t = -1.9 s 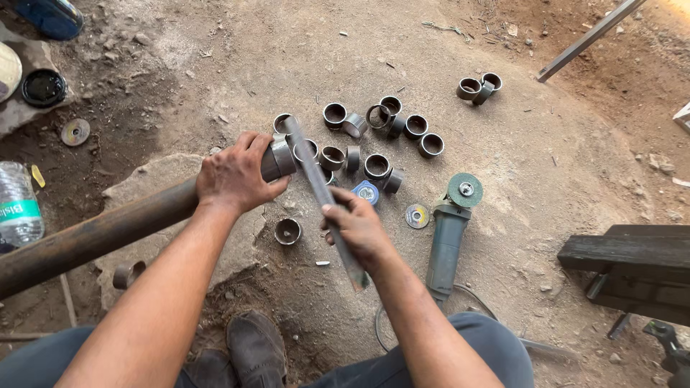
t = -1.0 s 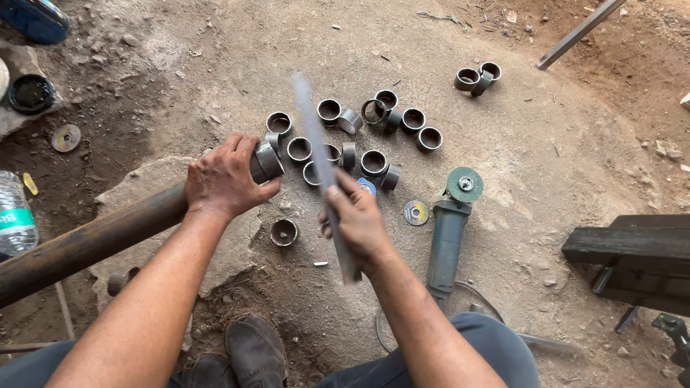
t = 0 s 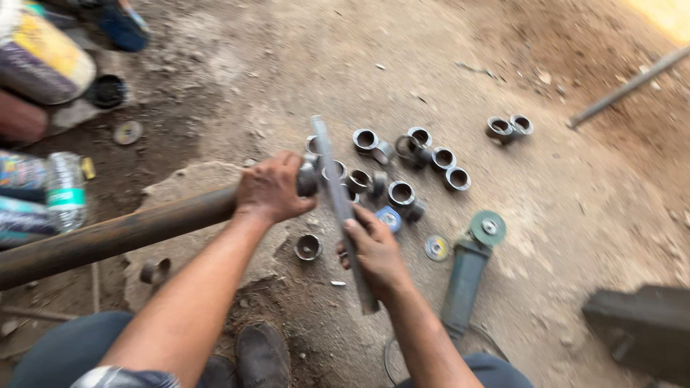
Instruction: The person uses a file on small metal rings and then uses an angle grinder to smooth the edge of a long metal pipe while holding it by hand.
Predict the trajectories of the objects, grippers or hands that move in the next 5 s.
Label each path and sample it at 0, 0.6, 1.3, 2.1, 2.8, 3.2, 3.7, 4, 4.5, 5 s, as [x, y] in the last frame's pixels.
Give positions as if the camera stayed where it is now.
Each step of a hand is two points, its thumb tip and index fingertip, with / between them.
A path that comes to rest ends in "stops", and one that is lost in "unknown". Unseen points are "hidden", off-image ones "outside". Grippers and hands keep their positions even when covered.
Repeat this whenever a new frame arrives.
long rusty metal pipe: [156, 223] [162, 221] [172, 216] [174, 216] [186, 213] [186, 214] [173, 216] [190, 213] [202, 208] [160, 225]
straight gray metal bar (file): [343, 213] [352, 206] [350, 212] [341, 214] [346, 217] [341, 222] [366, 206] [378, 199] stops
left hand: [317, 197]/[293, 167] [316, 192]/[294, 164] [312, 199]/[292, 161] [312, 194]/[290, 163] [309, 198]/[291, 164] [309, 201]/[291, 165] [309, 198]/[291, 158] [281, 193]/[274, 160] [278, 189]/[278, 159] [281, 207]/[285, 176]
right hand: [347, 221]/[344, 204] [356, 216]/[355, 197] [349, 221]/[348, 202] [342, 225]/[343, 204] [348, 222]/[348, 205] [344, 228]/[340, 213] [363, 209]/[364, 193] [370, 211]/[376, 188] [365, 214]/[373, 189] [372, 211]/[377, 188]

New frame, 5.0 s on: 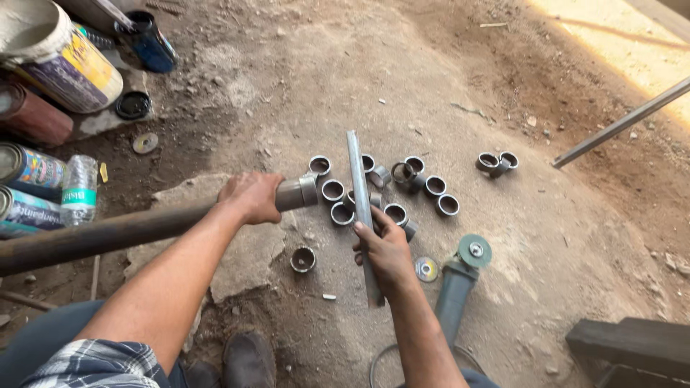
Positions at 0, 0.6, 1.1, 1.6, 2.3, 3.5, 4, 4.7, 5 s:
long rusty metal pipe: [156, 224] [164, 220] [174, 220] [175, 217] [180, 214] [186, 215] stops
straight gray metal bar (file): [364, 219] [360, 222] [353, 226] [350, 225] [341, 230] [351, 225] stops
left hand: [272, 218]/[279, 190] [270, 199]/[279, 186] [282, 216]/[272, 199] [286, 219]/[282, 187] [310, 212]/[299, 171] stops
right hand: [355, 224]/[362, 206] [351, 230]/[358, 212] [346, 236]/[354, 215] [344, 236]/[350, 213] [337, 240]/[338, 219] [348, 232]/[351, 213] stops

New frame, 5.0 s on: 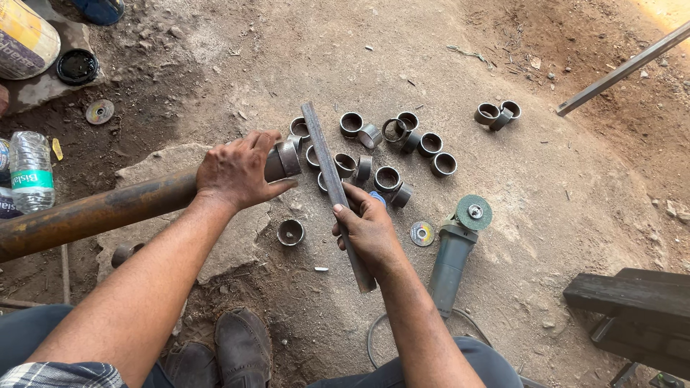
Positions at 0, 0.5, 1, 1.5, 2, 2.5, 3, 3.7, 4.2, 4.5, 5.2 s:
long rusty metal pipe: [149, 199] [148, 198] [139, 201] [143, 202] [137, 202] [143, 203] [143, 204] [141, 200] [173, 180] [163, 212] [158, 225]
straight gray metal bar (file): [337, 197] [339, 198] [344, 207] [351, 217] [371, 221] [362, 221] [367, 218] [356, 245] [366, 254] stops
small white chalk piece: [321, 269] [321, 269] [321, 269] [321, 269] [321, 269] [321, 269] [321, 269] [321, 269] [340, 276] [352, 279] hidden
left hand: [294, 188]/[271, 139] [272, 194]/[279, 139] [231, 180]/[237, 164] [241, 171]/[243, 157] [264, 193]/[266, 145] [297, 182]/[263, 153] [293, 184]/[263, 154] [277, 204]/[279, 136] [254, 184]/[253, 151] [255, 211]/[257, 180] [256, 218]/[259, 184]
right hand: [335, 207]/[337, 185] [335, 206]/[336, 184] [336, 204]/[337, 180] [340, 208]/[342, 180] [366, 226]/[371, 203] [356, 219]/[363, 194] [357, 215]/[364, 189] [367, 250]/[361, 219] [362, 258]/[359, 246] [363, 277]/[367, 274] [362, 281]/[370, 281]

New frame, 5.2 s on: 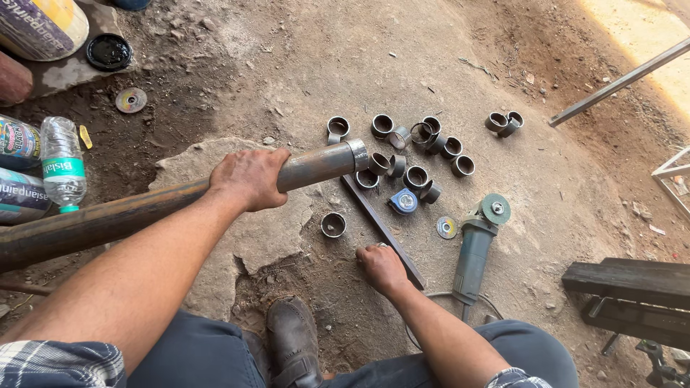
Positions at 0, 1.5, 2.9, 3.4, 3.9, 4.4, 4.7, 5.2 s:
left hand: [279, 198]/[280, 166] [279, 200]/[281, 169] [279, 200]/[282, 170] [281, 200]/[283, 170] [281, 199]/[283, 167] [280, 208]/[284, 173] [275, 177]/[283, 162] [279, 200]/[283, 171]
right hand: [360, 261]/[366, 261] [354, 133]/[350, 127] [347, 135]/[347, 134] [353, 140]/[354, 142] [350, 133]/[350, 135] [352, 146]/[351, 147] [351, 133]/[350, 135] [350, 133]/[351, 138]

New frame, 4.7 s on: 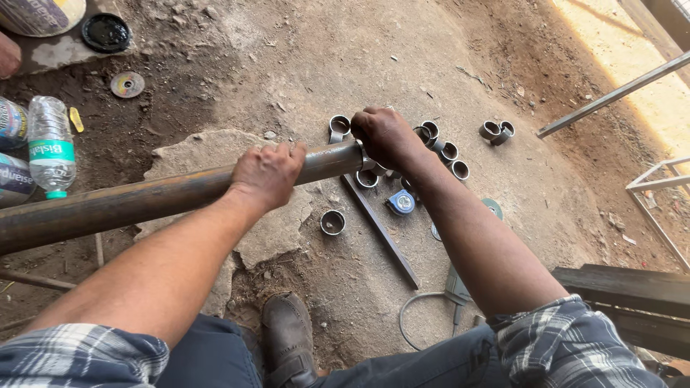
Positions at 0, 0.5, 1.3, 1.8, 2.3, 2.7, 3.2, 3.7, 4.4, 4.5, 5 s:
left hand: [278, 168]/[287, 153] [283, 191]/[288, 162] [276, 171]/[291, 153] [281, 195]/[288, 167] [273, 176]/[292, 159] [276, 180]/[285, 163] [273, 182]/[280, 164] [278, 179]/[284, 154] [276, 174]/[292, 151] [279, 173]/[292, 153] [279, 185]/[287, 159]
right hand: [358, 129]/[357, 130] [356, 129]/[357, 134] [358, 126]/[358, 131] [362, 154]/[358, 145] [365, 139]/[360, 135] [362, 147]/[359, 143] [363, 151]/[361, 146] [360, 125]/[360, 132] [363, 137]/[360, 136] [361, 127]/[361, 132] [362, 152]/[361, 150]

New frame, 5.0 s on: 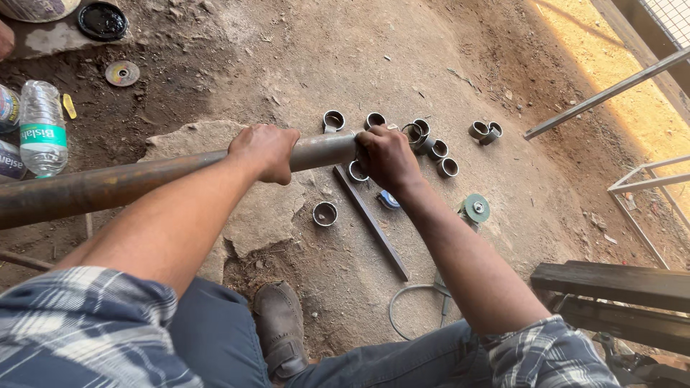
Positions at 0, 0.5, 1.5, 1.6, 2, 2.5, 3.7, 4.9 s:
small white chalk piece: hidden hidden hidden hidden [357, 143] hidden [358, 143] [325, 260]
left hand: [277, 174]/[286, 150] [280, 170]/[293, 141] [281, 166]/[297, 140] [280, 168]/[295, 143] [281, 172]/[290, 148] [279, 166]/[294, 139] [278, 171]/[290, 151] [289, 182]/[293, 152]
right hand: [359, 145]/[358, 144] [359, 125]/[353, 123] [360, 126]/[354, 128] [358, 123]/[352, 125] [360, 144]/[357, 142] [359, 124]/[357, 129] [360, 136]/[359, 138] [347, 208]/[350, 205]

